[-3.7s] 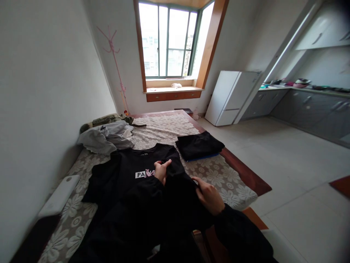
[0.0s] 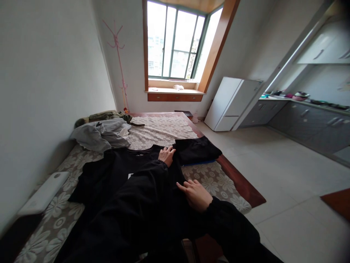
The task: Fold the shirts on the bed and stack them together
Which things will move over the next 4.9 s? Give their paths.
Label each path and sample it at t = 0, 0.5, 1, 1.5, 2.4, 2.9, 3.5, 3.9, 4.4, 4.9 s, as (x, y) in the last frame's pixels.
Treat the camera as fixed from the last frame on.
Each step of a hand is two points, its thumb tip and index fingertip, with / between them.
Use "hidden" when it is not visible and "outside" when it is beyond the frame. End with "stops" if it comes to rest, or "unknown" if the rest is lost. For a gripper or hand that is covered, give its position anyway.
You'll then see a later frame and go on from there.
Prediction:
black T-shirt with pink and white print: (159, 208) (137, 204) (124, 216) (126, 217) (126, 214) (121, 215) (121, 215) (119, 214) stops
left hand: (171, 157)/(177, 151) (91, 179)/(92, 173) (94, 171)/(87, 167) (68, 169)/(63, 167) (107, 197)/(110, 175) (80, 213)/(79, 204) (72, 211)/(78, 203) (74, 213)/(83, 203) (74, 216)/(91, 202) (77, 222)/(96, 206)
right hand: (186, 195)/(176, 186) (155, 191)/(156, 185) (110, 189)/(111, 184) (101, 209)/(93, 198) (108, 158)/(107, 161) (119, 167)/(108, 166) (118, 170)/(109, 168) (116, 171)/(110, 167) (120, 169)/(113, 161) (96, 157)/(100, 156)

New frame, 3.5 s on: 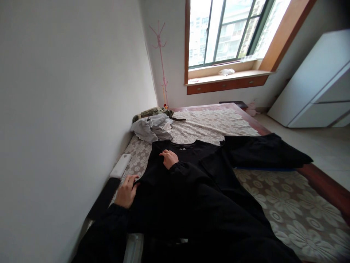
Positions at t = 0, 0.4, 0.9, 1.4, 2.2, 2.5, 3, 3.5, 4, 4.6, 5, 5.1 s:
black T-shirt with pink and white print: (167, 197) (165, 196) (164, 197) (164, 195) (168, 196) (181, 196) (182, 196) (190, 202) (190, 203) (185, 193) stops
left hand: (136, 183)/(139, 178) (137, 185)/(141, 179) (137, 186)/(147, 180) (139, 191)/(150, 184) (157, 167)/(162, 163) (168, 164)/(167, 154) (168, 166)/(168, 156) (204, 191)/(204, 176) (207, 200)/(207, 180) stops
right hand: (164, 159)/(157, 156) (163, 160)/(157, 155) (165, 159)/(160, 151) (147, 146)/(149, 146) (163, 159)/(159, 159) (207, 154)/(201, 154) (210, 152)/(210, 153) (208, 150)/(212, 149) (206, 145)/(213, 146) (243, 138)/(239, 141) (277, 181)/(275, 172) (277, 182)/(276, 172)

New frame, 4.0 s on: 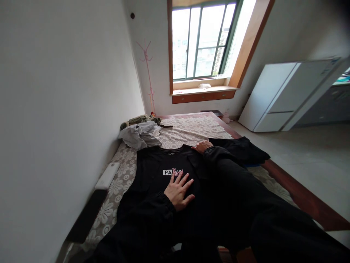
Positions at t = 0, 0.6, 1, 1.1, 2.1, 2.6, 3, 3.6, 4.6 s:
black T-shirt with pink and white print: (180, 205) (176, 195) (176, 195) (176, 195) (174, 197) (171, 197) stops
left hand: (196, 198)/(195, 180) (195, 198)/(195, 180) (195, 197)/(196, 181) (195, 197)/(196, 181) (141, 152)/(138, 155) unknown
right hand: (192, 148)/(198, 149) (221, 140)/(218, 144) (248, 175)/(246, 168) (248, 176)/(247, 168) (206, 166)/(210, 166) (199, 156)/(197, 152) (201, 155)/(195, 148) (200, 151)/(196, 150) (200, 148)/(200, 147)

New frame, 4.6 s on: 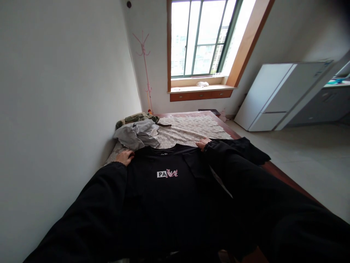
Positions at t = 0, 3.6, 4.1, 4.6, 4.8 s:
black T-shirt with pink and white print: (168, 199) (182, 244) (177, 224) (170, 184) (173, 179)
left hand: (133, 157)/(135, 156) outside (83, 226)/(82, 220) (119, 157)/(118, 155) (126, 154)/(126, 151)
right hand: (200, 149)/(200, 148) outside (276, 199)/(266, 196) unknown

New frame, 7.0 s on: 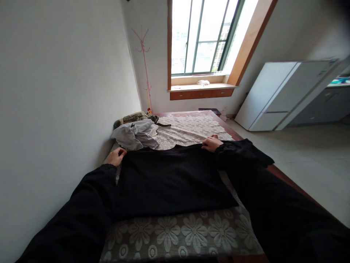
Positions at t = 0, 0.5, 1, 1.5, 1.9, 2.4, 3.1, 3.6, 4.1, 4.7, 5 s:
left hand: (126, 152)/(125, 153) (129, 155)/(127, 153) (124, 152)/(123, 150) (146, 191)/(148, 177) (128, 201)/(126, 192) (114, 209)/(111, 205) (116, 211)/(116, 206) (165, 181)/(166, 169) (136, 198)/(133, 183) (107, 228)/(114, 206) (111, 222)/(116, 205)
right hand: (202, 148)/(205, 149) (203, 146)/(205, 147) (206, 143)/(208, 145) (199, 182)/(195, 169) (224, 196)/(226, 184) (229, 196)/(231, 197) (229, 199)/(231, 199) (170, 182)/(166, 171) (197, 182)/(199, 169) (224, 211)/(216, 193) (233, 206)/(219, 196)

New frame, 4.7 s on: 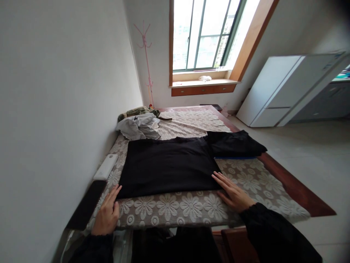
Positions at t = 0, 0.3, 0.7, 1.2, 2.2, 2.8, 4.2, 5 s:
black T-shirt with pink and white print: (170, 166) (169, 166) (169, 165) (169, 164) (173, 189) (193, 184) (202, 186) (200, 188)
left hand: (116, 202)/(122, 186) (119, 197)/(123, 185) (118, 195)/(127, 183) (120, 189)/(124, 188) (99, 232)/(113, 230) (172, 188)/(172, 176) (181, 227)/(191, 221) (180, 232)/(190, 238)
right hand: (219, 191)/(212, 177) (227, 188)/(214, 179) (226, 188)/(212, 179) (228, 181)/(219, 181) (228, 236)/(223, 228) (193, 197)/(188, 184) (225, 186)/(218, 177) (210, 163)/(205, 153)

